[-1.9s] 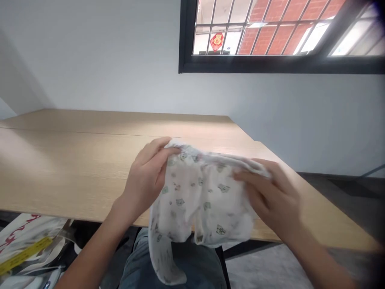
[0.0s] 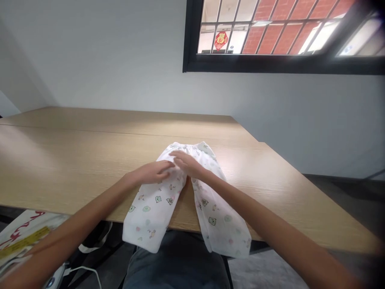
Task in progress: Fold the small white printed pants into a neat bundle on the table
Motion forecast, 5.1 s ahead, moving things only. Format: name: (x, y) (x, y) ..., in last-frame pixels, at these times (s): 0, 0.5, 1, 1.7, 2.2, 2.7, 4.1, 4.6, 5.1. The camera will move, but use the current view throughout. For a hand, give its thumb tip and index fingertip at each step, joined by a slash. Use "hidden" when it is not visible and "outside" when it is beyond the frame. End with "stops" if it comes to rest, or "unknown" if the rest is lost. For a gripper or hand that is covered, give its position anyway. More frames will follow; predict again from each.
small white printed pants: (194, 189) (194, 189) (194, 189) (194, 189) (193, 185) (164, 191) (185, 190) (185, 183) (178, 212)
left hand: (169, 173)/(175, 169) (157, 244)/(170, 218) (219, 187)/(216, 173) (254, 243)/(245, 227) (247, 242)/(241, 230) (134, 210)/(140, 197) (175, 239)/(197, 226) (173, 232)/(189, 231) (161, 213)/(171, 204)
right hand: (177, 158)/(171, 157) (168, 153)/(165, 149) (196, 162)/(197, 168) (204, 154)/(198, 152) (209, 157)/(210, 160) (178, 138)/(173, 139) unknown

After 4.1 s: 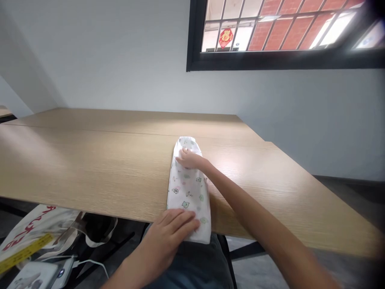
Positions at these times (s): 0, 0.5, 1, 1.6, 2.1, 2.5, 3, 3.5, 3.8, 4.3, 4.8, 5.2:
small white printed pants: (188, 189) (188, 182) (180, 209) (180, 192) (181, 191) (181, 191) (180, 200) (182, 194) (183, 191) (183, 192) (186, 192) (179, 191)
left hand: (178, 236)/(200, 224) (176, 229)/(191, 228) (164, 210)/(174, 201) (172, 160)/(179, 155) (197, 165)/(201, 161) (196, 161)/(198, 155) (160, 246)/(170, 202) (164, 187)/(161, 201) (163, 182)/(159, 177) (152, 192)/(152, 183) (177, 183)/(176, 184) (174, 192)/(168, 200)

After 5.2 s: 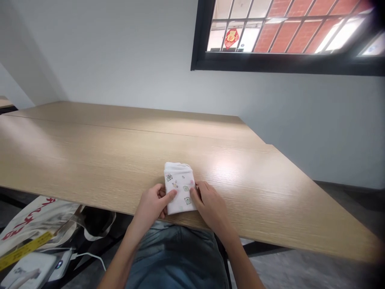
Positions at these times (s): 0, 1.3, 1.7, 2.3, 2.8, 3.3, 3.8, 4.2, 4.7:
small white printed pants: (180, 189) hidden (305, 269) (211, 179) (188, 191) (190, 180) (194, 180) stops

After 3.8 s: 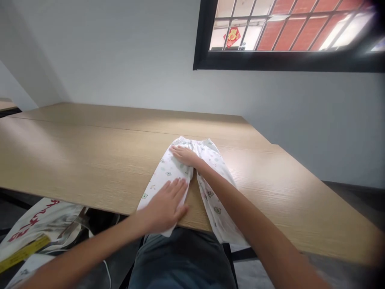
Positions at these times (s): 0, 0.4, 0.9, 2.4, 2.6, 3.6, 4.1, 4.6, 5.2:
small white printed pants: (189, 181) (189, 181) (189, 181) (170, 185) (192, 192) (200, 194) (201, 186) (201, 192) (202, 198)
left hand: (188, 206)/(189, 185) (196, 201)/(198, 192) (245, 229)/(239, 200) (145, 208)/(153, 202) (176, 222)/(183, 215) (191, 249)/(210, 233) (190, 238)/(203, 229) unknown
right hand: (173, 155)/(169, 151) (188, 146)/(185, 147) (204, 158)/(200, 150) (176, 156)/(171, 149) (190, 157)/(184, 155) (189, 156)/(188, 152) (219, 243)/(205, 230) unknown

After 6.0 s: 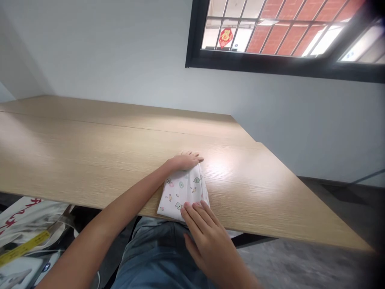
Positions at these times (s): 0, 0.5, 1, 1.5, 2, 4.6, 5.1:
small white printed pants: (183, 189) (183, 192) (186, 193) (185, 190) (186, 191) (206, 198) (190, 189)
left hand: (201, 163)/(204, 158) (166, 225)/(175, 191) (168, 188)/(171, 189) (177, 175)/(174, 160) (172, 170)/(171, 164) (177, 154)/(192, 156) (173, 157)/(170, 147)
right hand: (188, 229)/(180, 211) (203, 234)/(186, 195) (205, 200)/(203, 198) (198, 177)/(200, 165) (212, 214)/(208, 213) (252, 179)/(233, 173) (203, 152)/(200, 147)

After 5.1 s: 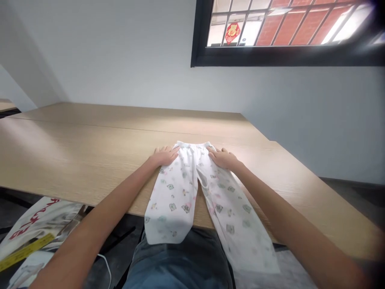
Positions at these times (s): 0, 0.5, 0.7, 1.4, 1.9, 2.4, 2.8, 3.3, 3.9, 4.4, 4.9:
small white printed pants: (199, 191) (198, 184) (198, 184) (198, 184) (203, 184) (185, 182) (178, 189) (187, 193) (187, 193) (186, 190) hidden
left hand: (180, 158)/(177, 148) (189, 164)/(192, 162) (190, 209)/(196, 193) (252, 197)/(245, 183) (266, 239)/(267, 235) (177, 204)/(180, 190) (158, 217)/(167, 213) (198, 176)/(196, 169) (163, 229)/(190, 217) (164, 234)/(175, 227) unknown
right hand: (211, 152)/(207, 147) (191, 156)/(187, 152) (177, 163)/(171, 158) (206, 158)/(199, 159) (220, 153)/(214, 147) (201, 133)/(195, 132) (183, 155)/(178, 153) (185, 161)/(181, 157) (180, 181)/(182, 171) (198, 236)/(190, 233) unknown

